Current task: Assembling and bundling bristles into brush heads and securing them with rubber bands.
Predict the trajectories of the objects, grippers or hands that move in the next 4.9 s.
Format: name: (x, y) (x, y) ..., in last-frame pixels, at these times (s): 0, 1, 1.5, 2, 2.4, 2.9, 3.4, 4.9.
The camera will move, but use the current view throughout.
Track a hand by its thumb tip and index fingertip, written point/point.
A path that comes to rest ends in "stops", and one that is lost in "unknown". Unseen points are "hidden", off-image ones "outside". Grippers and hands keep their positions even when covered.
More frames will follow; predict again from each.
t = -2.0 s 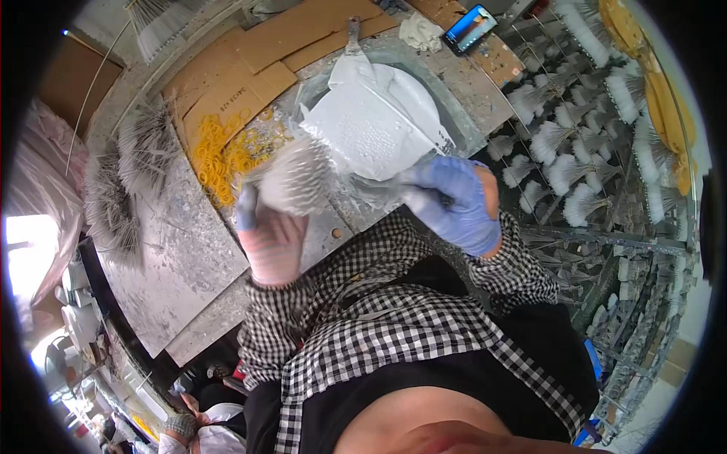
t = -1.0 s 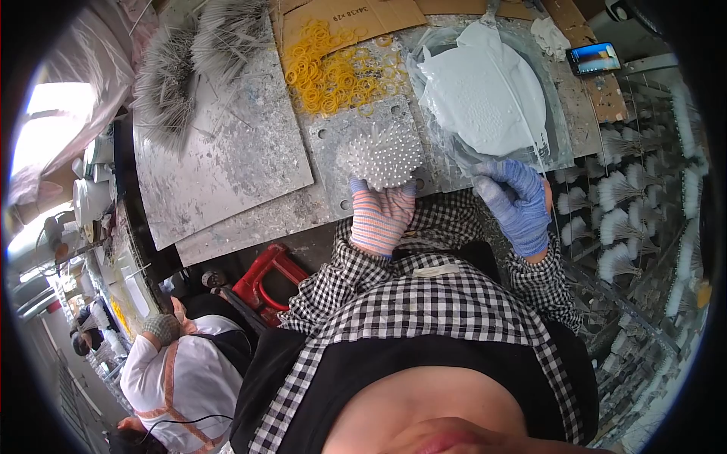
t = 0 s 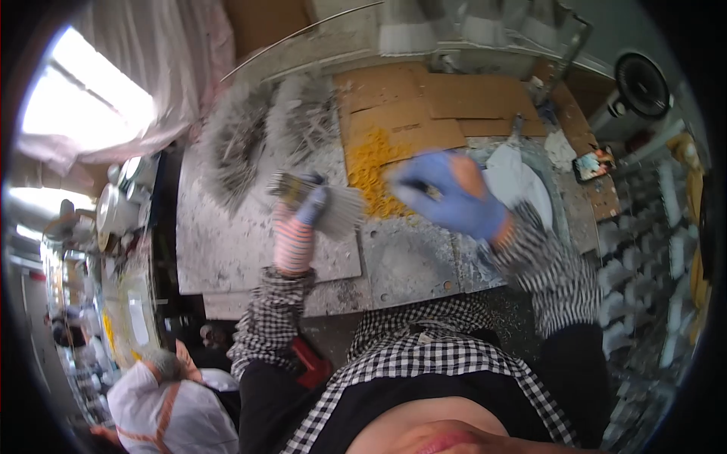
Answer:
white-tipped banded bristle bundle: (320, 202) (231, 129) (331, 77) (349, 63) stops
grey bristle bundle: hidden hidden hidden hidden hidden hidden (209, 171) (282, 281)
left hand: (320, 192)/(314, 177) (248, 119)/(218, 110) (341, 75)/(319, 48) (322, 117)/(309, 87) (242, 239)/(225, 205) (226, 192)/(220, 161) (232, 200)/(225, 179) (275, 294)/(272, 263)
right hand: (401, 192)/(398, 180) (274, 98)/(279, 95) (390, 308)/(376, 294) (386, 307)/(375, 296) (357, 307)/(347, 298) (329, 290)/(318, 282) (209, 173)/(209, 166) (265, 215)/(253, 206)

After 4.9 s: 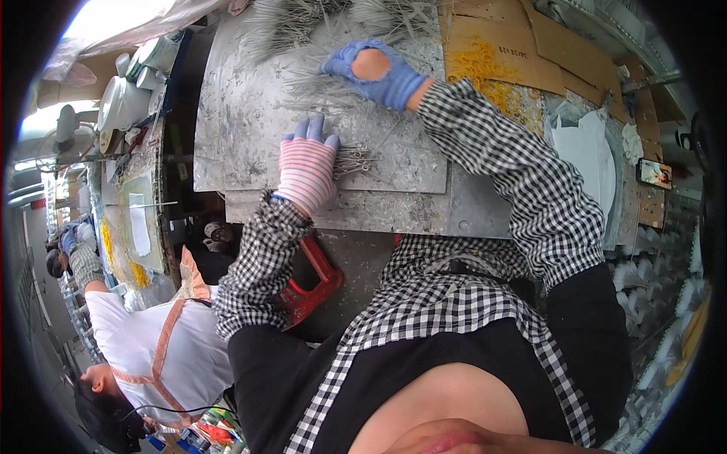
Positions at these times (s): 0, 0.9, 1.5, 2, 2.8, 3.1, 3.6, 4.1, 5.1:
grey bristle bundle: (338, 161) (301, 123) (473, 184) (473, 198) (498, 269) (495, 283) (480, 294) (448, 207) (453, 221)
small tuft of loose grey bristles: (312, 79) (354, 85) stops
left hand: (326, 176)/(332, 137) (305, 139)/(302, 106) (475, 186)/(478, 156) (474, 189)/(480, 170) (501, 282)/(507, 250) (490, 287)/(488, 254) (492, 270)/(487, 236) (507, 195)/(496, 164) (461, 227)/(464, 205)
right hand: (337, 77)/(323, 66) (410, 120)/(397, 106) (490, 118)/(490, 102) (502, 176)/(498, 156) (513, 261)/(523, 231) (484, 257)/(485, 225) (469, 274)/(465, 240) (448, 217)/(449, 172) (469, 237)/(486, 180)

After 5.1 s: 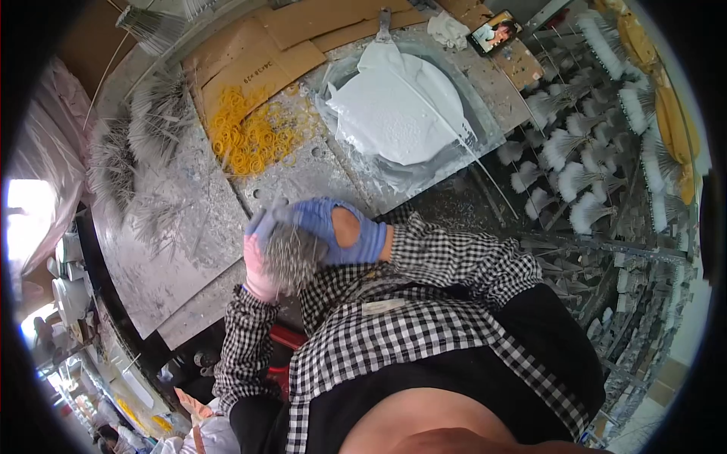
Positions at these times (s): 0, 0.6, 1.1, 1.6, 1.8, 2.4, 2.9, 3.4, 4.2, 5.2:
grey bristle bundle: (291, 254) (297, 237) (312, 260) (326, 251) (332, 245) (333, 258) (331, 257) (336, 273) (280, 233) (319, 308)
left hand: (309, 252)/(308, 229) (321, 252)/(307, 220) (337, 290)/(312, 248) (343, 277)/(331, 259) (305, 290)/(302, 286) (331, 272)/(351, 263) (376, 299)/(356, 272) (343, 311)/(330, 256) (312, 218)/(275, 190) (353, 320)/(345, 268)
right hand: (305, 259)/(278, 204) (316, 249)/(292, 204) (336, 302)/(319, 243) (337, 282)/(332, 245) (359, 274)/(354, 238) (339, 303)/(337, 243) (338, 300)/(332, 252) (361, 311)/(341, 288) (293, 246)/(283, 195) (340, 317)/(289, 280)

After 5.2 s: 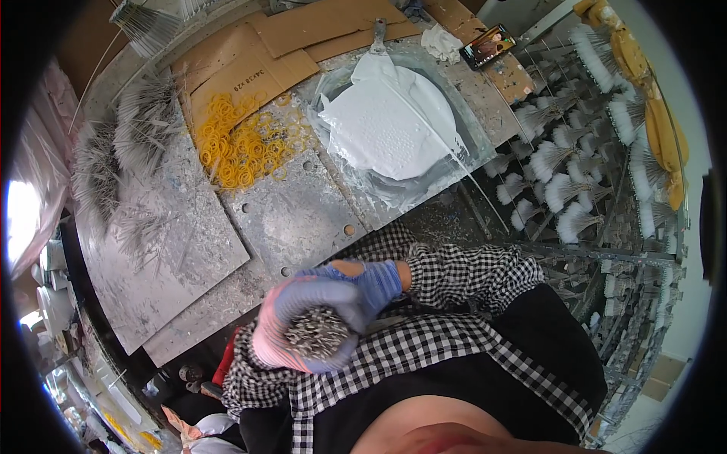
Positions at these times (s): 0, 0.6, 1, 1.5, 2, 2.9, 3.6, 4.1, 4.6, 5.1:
grey bristle bundle: (317, 331) (268, 245) (262, 248) (281, 229) hidden hidden (251, 262) (270, 259) (285, 293) (275, 253)
left hand: (353, 345)/(347, 294) (298, 236)/(282, 219) (282, 225)/(267, 211) (285, 206)/(278, 193) (276, 284)/(270, 275) (270, 222)/(252, 205) (284, 243)/(246, 226) (291, 256)/(273, 238) (300, 337)/(259, 219) (302, 232)/(260, 204)
right hand: (336, 339)/(282, 302) (284, 267)/(276, 206) (249, 250)/(217, 184) (232, 289)/(218, 254) (276, 368)/(234, 353) (251, 331)/(212, 297) (287, 285)/(247, 208) (293, 292)/(270, 198) (319, 284)/(282, 272) (289, 285)/(267, 217)

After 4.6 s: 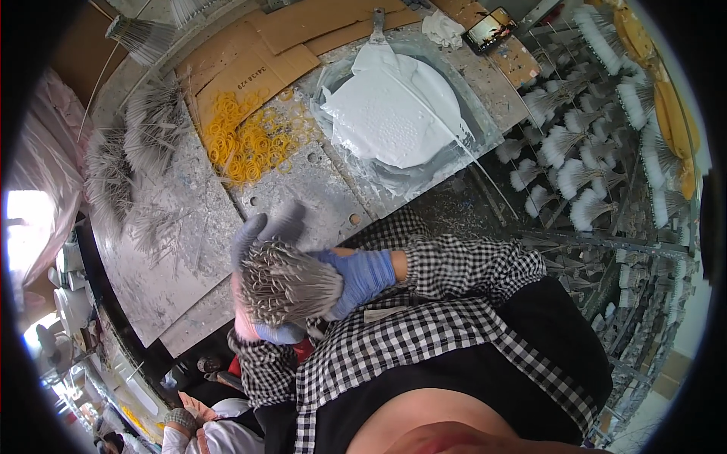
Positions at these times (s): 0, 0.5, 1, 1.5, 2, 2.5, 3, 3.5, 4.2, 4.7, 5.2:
grey bristle bundle: (289, 284) (279, 246) (271, 249) (299, 290) (277, 233) (286, 250) (314, 289) (338, 294) (261, 308) (308, 218) hidden
left hand: (295, 326)/(259, 215) (303, 225)/(260, 201) (286, 249)/(271, 230) (332, 327)/(290, 211) (309, 224)/(282, 200) (311, 257)/(278, 224) (290, 330)/(241, 249) (369, 300)/(356, 241) (305, 289)/(275, 284) (322, 209)/(307, 193) (322, 212)/(307, 196)
right hand: (323, 275)/(289, 264) (295, 276)/(272, 212) (299, 285)/(270, 188) (339, 323)/(297, 292) (293, 262)/(278, 205) (306, 285)/(280, 204) (345, 316)/(301, 259) (345, 311)/(297, 274) (326, 285)/(286, 162) (311, 236)/(297, 185) (262, 279)/(231, 240)

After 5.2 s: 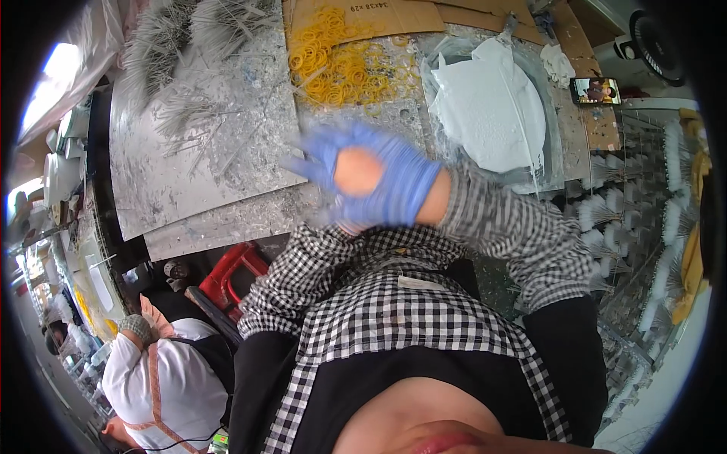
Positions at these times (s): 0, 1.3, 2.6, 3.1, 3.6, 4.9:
grey bristle bundle: hidden (302, 178) (377, 232) (379, 228) hidden (401, 142)
yellow rubber band: hidden (367, 126) (362, 186) (370, 199) hidden hidden
left hand: (403, 170)/(397, 148) (347, 160)/(335, 152) (399, 234)/(388, 213) (373, 235)/(381, 205) (426, 187)/(407, 133) (436, 155)/(419, 127)
right hand: (316, 215)/(294, 157) (377, 138)/(376, 129) (367, 192)/(343, 157) (392, 219)/(360, 193) (335, 209)/(334, 195) (342, 175)/(332, 152)

